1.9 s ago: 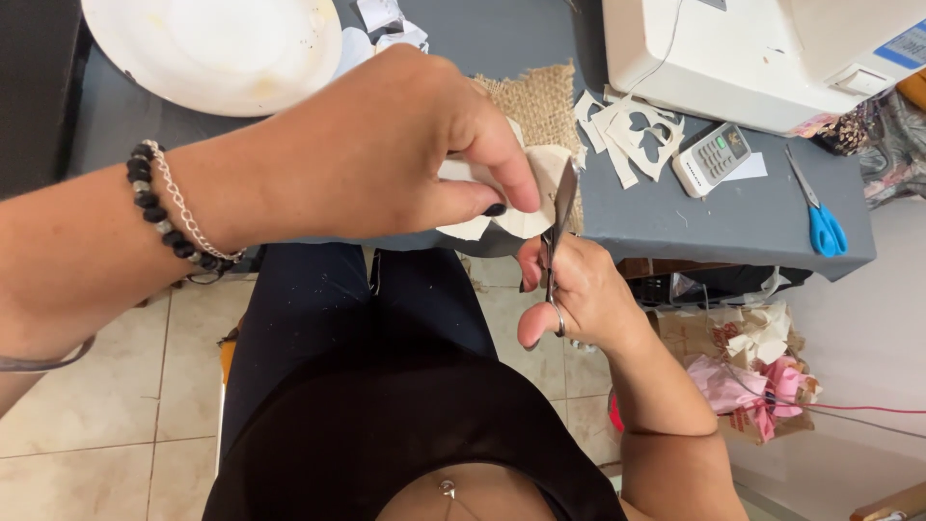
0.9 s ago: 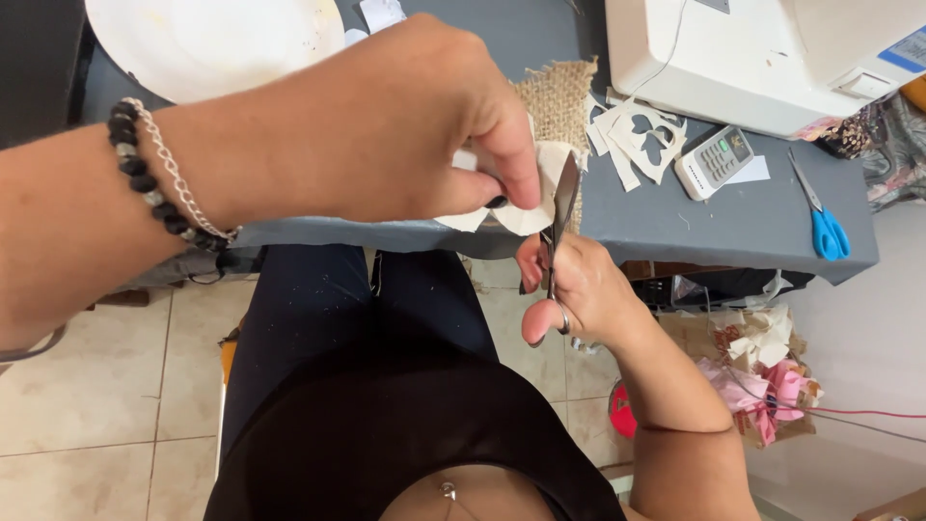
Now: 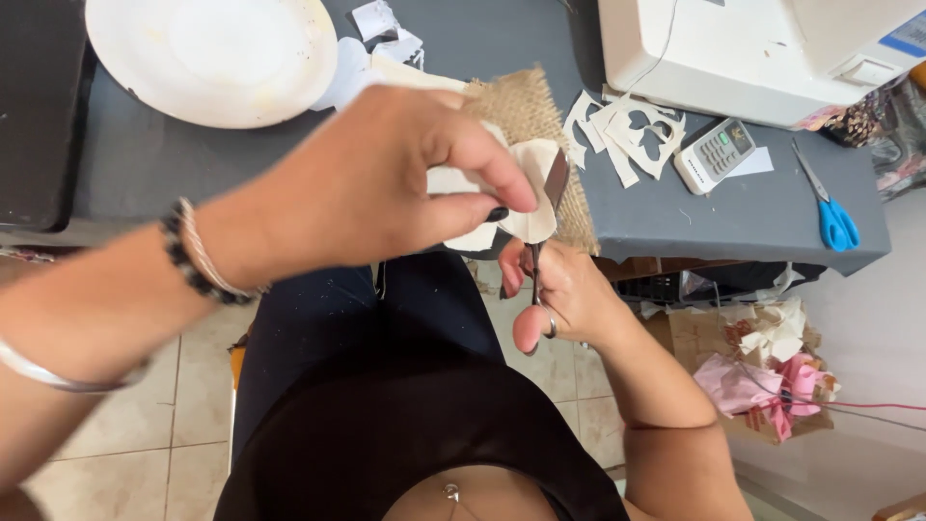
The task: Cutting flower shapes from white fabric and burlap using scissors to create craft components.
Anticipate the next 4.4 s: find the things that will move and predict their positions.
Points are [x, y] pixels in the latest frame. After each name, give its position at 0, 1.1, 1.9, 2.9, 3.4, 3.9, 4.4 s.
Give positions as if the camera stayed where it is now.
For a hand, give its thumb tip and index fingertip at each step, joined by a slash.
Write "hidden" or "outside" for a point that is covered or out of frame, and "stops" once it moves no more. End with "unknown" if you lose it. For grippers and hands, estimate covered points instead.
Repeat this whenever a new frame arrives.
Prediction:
large silver scissors: [541, 232] [553, 189] [675, 172] [495, 265] [488, 259] [498, 254] [499, 251]
white fabric flower cutout: [489, 184] [476, 174] [498, 192] [433, 197] [415, 192] [417, 184] [421, 181]
piece of burlap: [527, 116] [491, 105] [552, 144] [498, 156] [483, 148] [490, 159] [494, 156]
left hand: [496, 205]/[527, 211] [473, 187]/[510, 186] [470, 246]/[517, 243] [470, 234]/[476, 217] [448, 226]/[451, 207] [437, 228]/[459, 203] [439, 227]/[464, 176]
right hand: [534, 334]/[521, 283] [520, 289]/[540, 262] [549, 202]/[561, 183] [473, 384]/[458, 318] [464, 368]/[473, 322] [482, 358]/[502, 319] [482, 353]/[499, 317]

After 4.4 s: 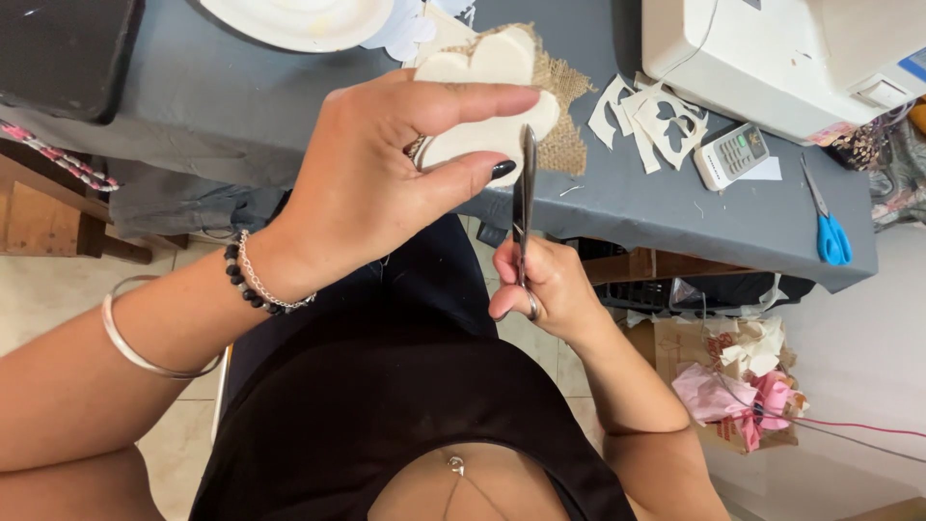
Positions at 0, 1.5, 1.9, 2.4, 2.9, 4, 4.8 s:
large silver scissors: [524, 211] [530, 164] [543, 160] [575, 160] [550, 172] [537, 211] [528, 198]
white fabric flower cutout: [482, 109] [487, 134] [498, 105] [483, 104] [491, 119] [486, 105] [489, 109]
piece of burlap: [557, 90] [547, 76] [544, 69] [546, 79] stops
left hand: [490, 159]/[526, 106] [486, 190]/[498, 121] [495, 155]/[517, 99] [496, 142]/[508, 103] [495, 147]/[524, 139] [494, 140]/[524, 141] [481, 135]/[517, 146]
right hand: [499, 306]/[514, 279] [500, 269]/[505, 249] [512, 257]/[527, 240] [559, 265]/[532, 232] [524, 277]/[516, 237] [530, 306]/[515, 251] [512, 294]/[520, 259]

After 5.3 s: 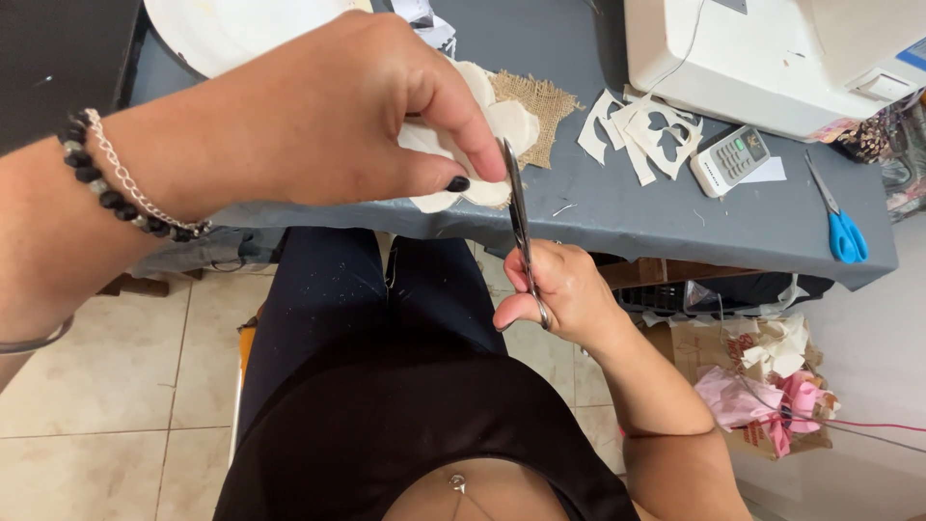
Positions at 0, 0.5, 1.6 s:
white fabric flower cutout: [466, 145] [479, 190] [480, 184]
left hand: [450, 170]/[492, 183] [480, 215]/[514, 210] [489, 205]/[515, 201]
right hand: [507, 320]/[529, 284] [522, 325]/[501, 280] [508, 309]/[523, 276]

